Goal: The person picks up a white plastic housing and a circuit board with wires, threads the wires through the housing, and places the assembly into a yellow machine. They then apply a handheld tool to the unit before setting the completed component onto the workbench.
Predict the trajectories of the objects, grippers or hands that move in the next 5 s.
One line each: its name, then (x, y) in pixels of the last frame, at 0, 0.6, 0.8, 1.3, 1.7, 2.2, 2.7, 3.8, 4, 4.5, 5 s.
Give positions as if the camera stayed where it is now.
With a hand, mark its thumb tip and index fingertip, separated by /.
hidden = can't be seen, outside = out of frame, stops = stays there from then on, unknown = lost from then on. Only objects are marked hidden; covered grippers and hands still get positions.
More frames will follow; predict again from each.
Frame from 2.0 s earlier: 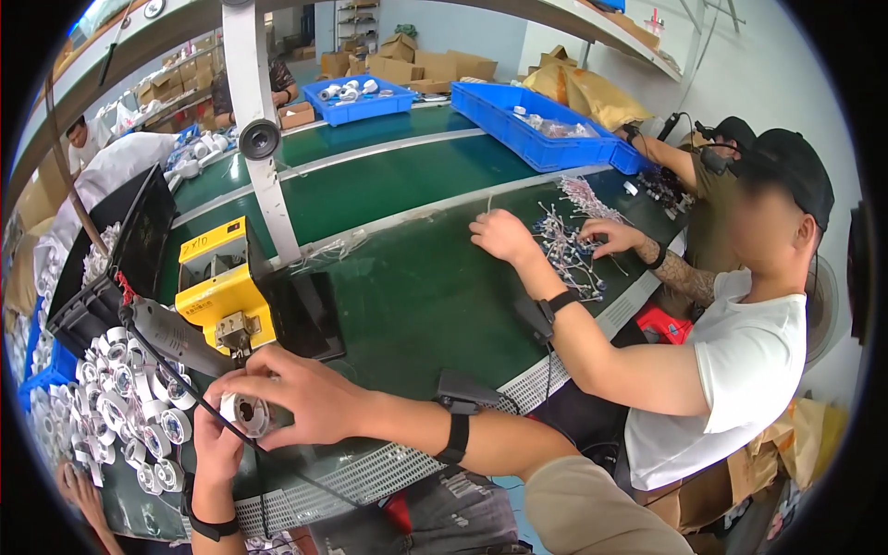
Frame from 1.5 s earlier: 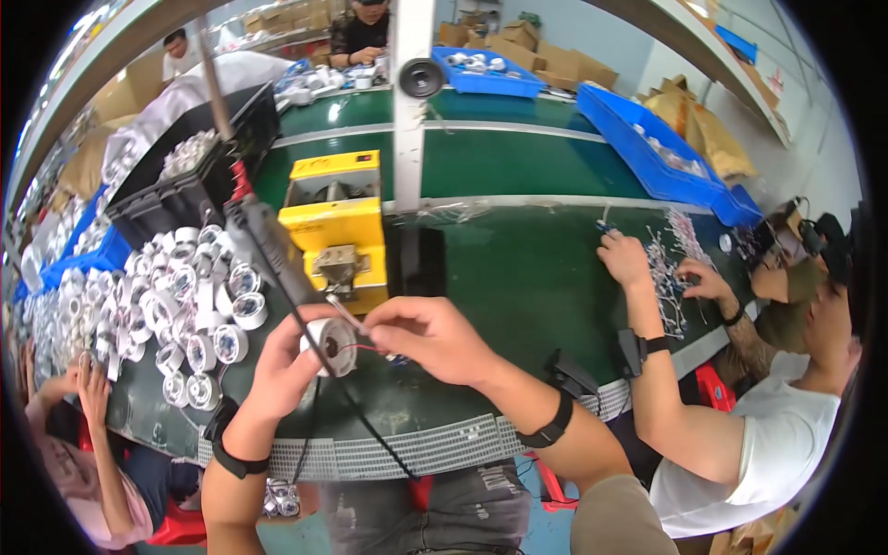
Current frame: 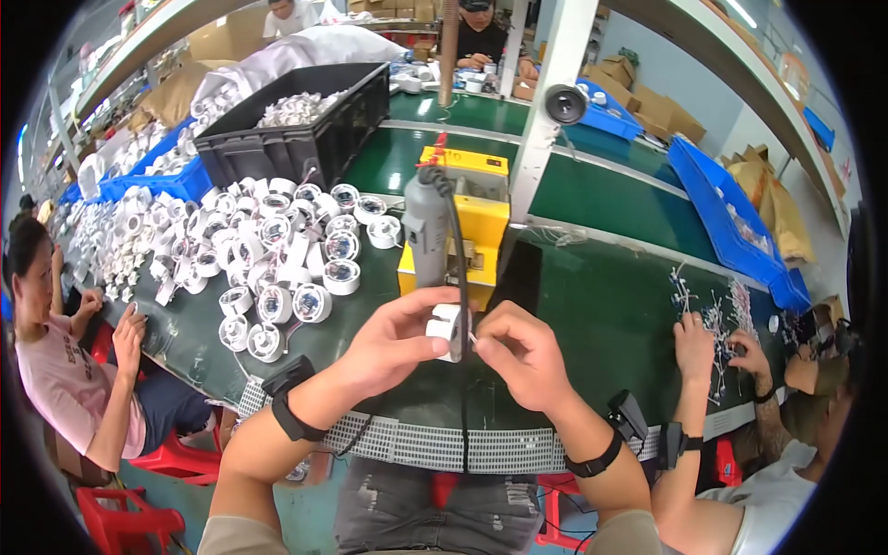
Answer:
gray electric screwdriver: (427, 229) (427, 229) (427, 229) (427, 229) (427, 229) (427, 229) (451, 218) (505, 203) (509, 235) (485, 248) (479, 249)
white round housing with wired circuit board: (448, 332) (447, 327) (438, 325) (444, 342) (445, 347) (451, 342) (429, 339) (438, 325) stops
left hand: (443, 344)/(460, 294) (442, 335)/(462, 319) (428, 328)/(445, 316) (432, 342)/(459, 310) (434, 335)/(475, 306) (449, 339)/(456, 312) (439, 333)/(451, 327) (449, 324)/(459, 309) stops
right hand: (481, 343)/(484, 347) (482, 334)/(496, 319) (487, 350)/(487, 319) (464, 355)/(465, 336) (462, 346)/(475, 314) (459, 326)/(457, 310) (437, 269)/(468, 223) (484, 212)/(508, 187) (486, 243)/(511, 213) (467, 260)/(490, 225) (462, 265)/(479, 233)

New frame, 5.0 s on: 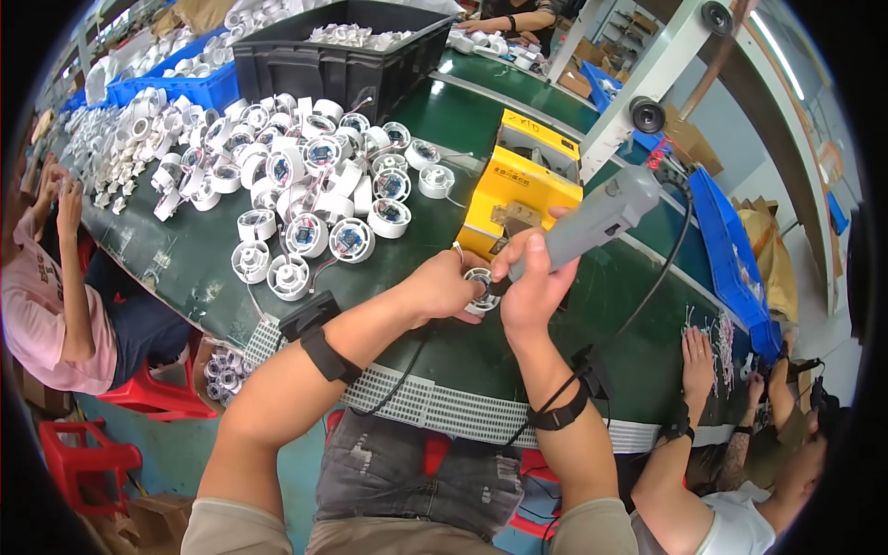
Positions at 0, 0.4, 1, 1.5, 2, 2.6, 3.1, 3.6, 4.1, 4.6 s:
gray electric screwdriver: (586, 226) (603, 233) (509, 199) (515, 207) (548, 208) (523, 211) (540, 205) (531, 204) (533, 193) (533, 193)
white round housing with wired circuit board: (480, 289) (454, 278) (378, 171) (386, 176) (395, 182) stops
white round housing with wired circuit board: hidden hidden hidden hidden hidden hidden hidden hidden (663, 290) (625, 275)
left hand: (484, 291)/(489, 279) (459, 276)/(461, 265) (383, 207)/(383, 182) (397, 207)/(383, 210) (472, 238)/(464, 244) (472, 247)/(464, 260) (474, 243)/(464, 262) (471, 232)/(466, 250) (454, 220)/(443, 248) (460, 252)/(430, 271)
right hand: (537, 235)/(553, 207) (536, 241)/(558, 214) (471, 236)/(507, 200) (475, 231)/(502, 209) (497, 224)/(496, 217) (488, 232)/(478, 236) (497, 220)/(490, 221) (482, 226)/(491, 220) (540, 240)/(558, 197) (611, 269)/(626, 262)

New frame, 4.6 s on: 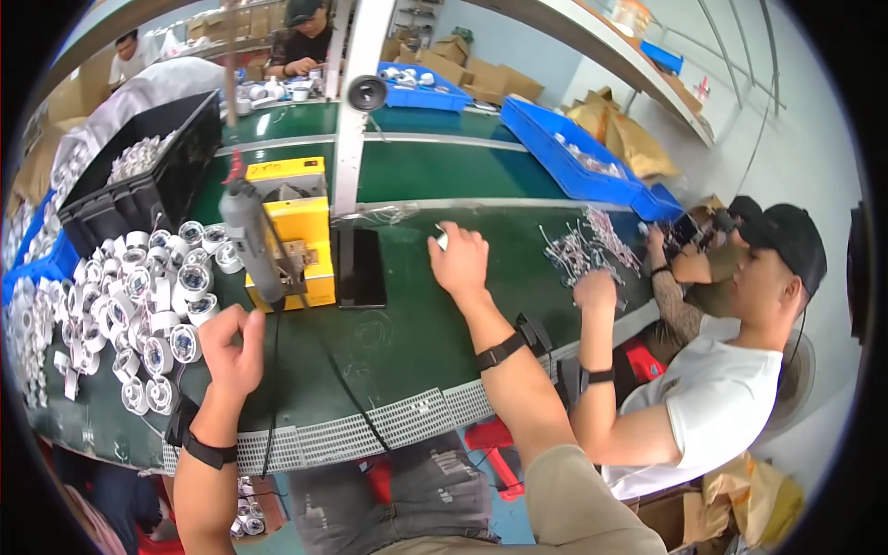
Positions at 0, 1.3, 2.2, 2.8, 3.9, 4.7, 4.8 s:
white round housing with wired circuit board: (444, 240) (310, 342) (303, 335) (306, 325) (312, 325) (303, 328) (301, 323)
left hand: (256, 311)/(245, 339) (299, 323)/(334, 325) (280, 299)/(322, 304) (295, 307)/(316, 286) (255, 308)/(278, 290) (223, 317)/(240, 293) (221, 316)/(239, 292)
right hand: (432, 242)/(445, 227) (345, 294)/(335, 307) (325, 327)/(340, 336) (327, 312)/(337, 335) (307, 327)/(315, 333) (315, 340)/(322, 326) (317, 339)/(325, 326)

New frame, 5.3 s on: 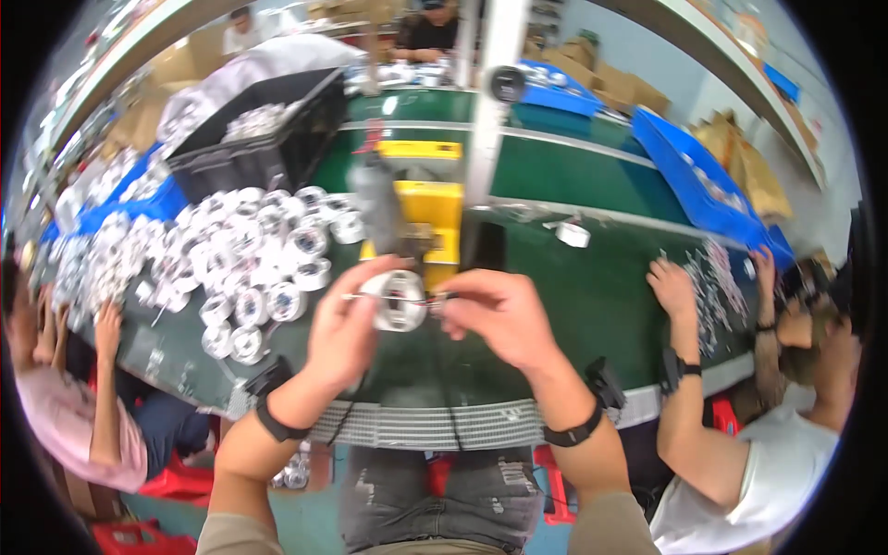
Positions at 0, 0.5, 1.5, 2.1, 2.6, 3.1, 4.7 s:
gray electric screwdriver: (377, 204) (377, 204) (432, 181) (450, 161) (445, 217) (418, 239) (375, 217)
white round housing with wired circuit board: (397, 301) (414, 309) (422, 326) (418, 326) (417, 322) (414, 324) hidden
white round housing with wired circuit board: (572, 234) (572, 234) (572, 234) (572, 234) (572, 234) (572, 234) (535, 251)
left hand: (369, 292)/(391, 259) (404, 306)/(421, 259) (416, 322)/(425, 311) (412, 320)/(420, 314) (411, 319)/(420, 311) (409, 320)/(419, 313) (390, 334)/(397, 331)
right hand: (446, 305)/(439, 291) (430, 320)/(433, 300) (433, 199)/(445, 155) (455, 166)/(464, 144) (462, 227)/(466, 188) (433, 261)/(442, 217) (528, 275)/(537, 268)

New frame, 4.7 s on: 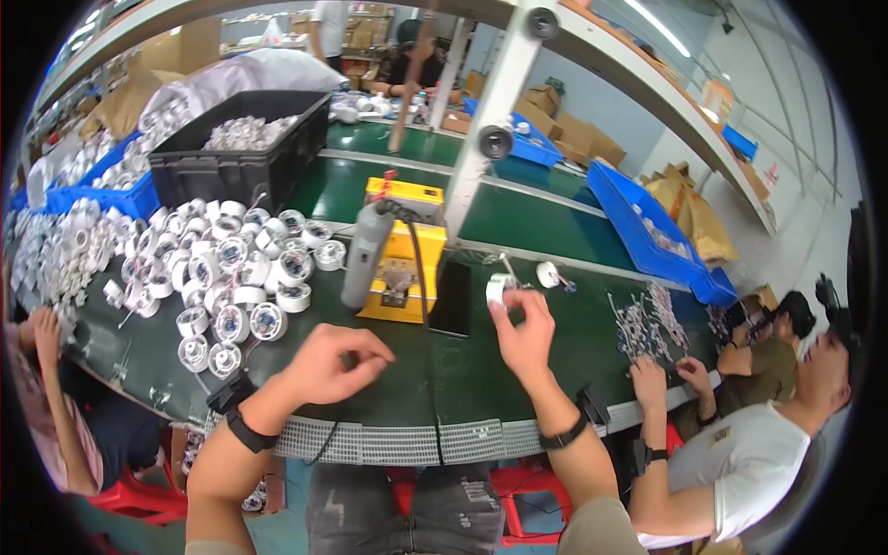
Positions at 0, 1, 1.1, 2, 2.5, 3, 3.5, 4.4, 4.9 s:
gray electric screwdriver: (365, 255) (365, 255) (365, 255) (365, 255) (365, 255) (365, 255) (365, 255) (471, 208) (479, 256)
white round housing with wired circuit board: (501, 290) (393, 354) (394, 355) (395, 360) (396, 350) (408, 357) (399, 362) (393, 352) (389, 349)
left hand: (380, 357)/(386, 355) (393, 350)/(406, 331) (393, 347)/(407, 332) (386, 326)/(406, 343) (387, 328)/(408, 324) (403, 356)/(420, 328) (407, 356)/(418, 341) (396, 342)/(406, 339) (391, 337)/(401, 335)
right hand: (497, 311)/(506, 305) (425, 366)/(416, 363) (425, 365)/(417, 363) (412, 376)/(424, 379) (433, 355)/(438, 344) (417, 365)/(417, 349) (410, 336)/(425, 301) (429, 219)/(450, 198) (425, 267)/(449, 241)

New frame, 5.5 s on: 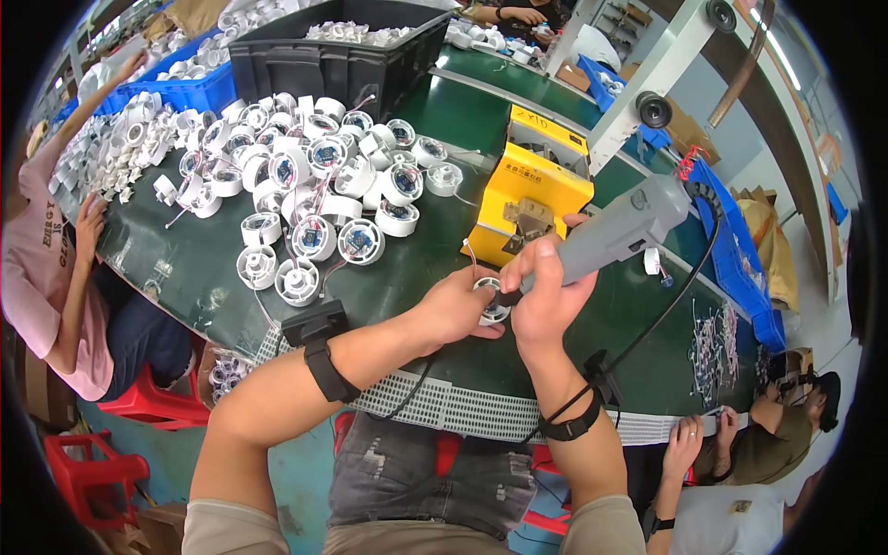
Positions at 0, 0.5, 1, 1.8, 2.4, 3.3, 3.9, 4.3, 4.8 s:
gray electric screwdriver: (606, 236) (602, 233) (560, 191) stops
white round housing with wired circuit board: (490, 300) (457, 256) hidden hidden hidden hidden hidden hidden hidden
white round housing with wired circuit board: (652, 261) (652, 261) (641, 260) (508, 315) (501, 306) (508, 309) (517, 316) (525, 318) (498, 312)
left hand: (494, 287)/(502, 288) (461, 258)/(453, 236) (477, 277)/(470, 268) (519, 358)/(536, 300) (506, 281)/(525, 291) (508, 292)/(522, 272) (512, 309)/(526, 274) (522, 311)/(535, 264) (505, 307)/(510, 292)
right hand: (546, 240)/(565, 214) (583, 244)/(588, 214) (627, 260)/(650, 250) (552, 314)/(551, 285) (538, 325)/(535, 331) (536, 321)/(541, 308) (537, 328)/(535, 309) (528, 326)/(556, 291) (516, 256)/(547, 216)

